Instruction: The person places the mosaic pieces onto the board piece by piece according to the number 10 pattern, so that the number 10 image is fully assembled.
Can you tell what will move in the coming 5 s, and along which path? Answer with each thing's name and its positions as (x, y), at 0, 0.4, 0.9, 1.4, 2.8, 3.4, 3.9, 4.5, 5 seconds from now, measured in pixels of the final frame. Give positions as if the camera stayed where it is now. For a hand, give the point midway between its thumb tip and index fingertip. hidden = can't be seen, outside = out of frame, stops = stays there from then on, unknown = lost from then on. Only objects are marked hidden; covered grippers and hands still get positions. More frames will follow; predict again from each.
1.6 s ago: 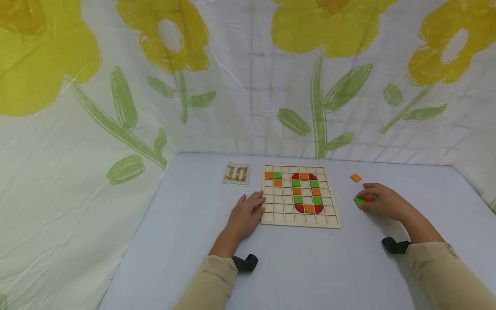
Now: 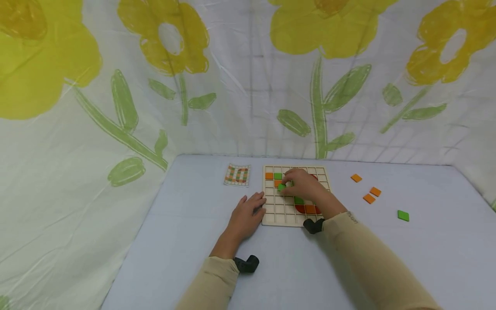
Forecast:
orange square tile: (356, 177) (356, 177) (356, 177) (356, 177) (356, 178) (350, 174) (296, 184) (281, 197) (279, 199)
right hand: (278, 190) (275, 193) (275, 194) (279, 189) (355, 180) (347, 176) (292, 185) (277, 198) (275, 200)

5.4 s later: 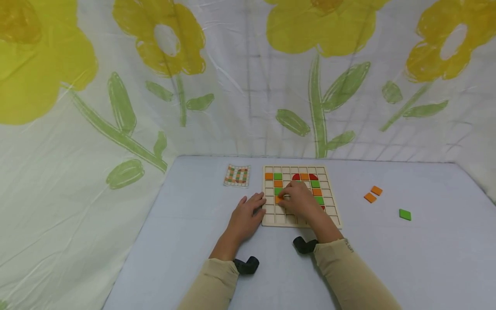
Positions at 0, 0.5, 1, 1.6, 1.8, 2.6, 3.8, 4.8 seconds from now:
green square tile: (405, 214) (405, 214) (385, 209) (364, 203) (358, 201) (350, 199) (279, 208) (279, 209)
right hand: (275, 202) (296, 189) (375, 190) (369, 202) (353, 200) (348, 200) (275, 209) (276, 210)

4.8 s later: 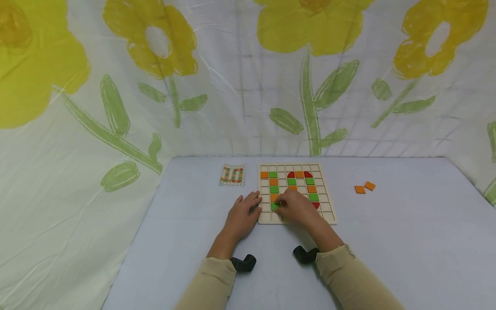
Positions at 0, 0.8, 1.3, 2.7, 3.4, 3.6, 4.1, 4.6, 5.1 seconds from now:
orange square tile: (360, 189) (360, 189) (360, 189) (295, 200) (286, 206) stops
right hand: (272, 208) (321, 185) (357, 189) (292, 200) (283, 207) (283, 207) (291, 198) (358, 180) (362, 187)

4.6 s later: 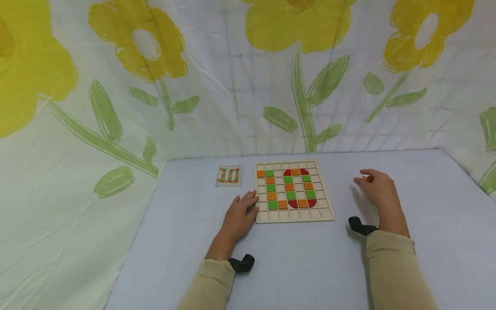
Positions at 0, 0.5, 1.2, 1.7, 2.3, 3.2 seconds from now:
orange square tile: (365, 181) (364, 181) (354, 185) (334, 180) (272, 197) (261, 205)
right hand: (353, 176) (358, 182) (352, 185) (330, 181) (271, 199) (259, 206)

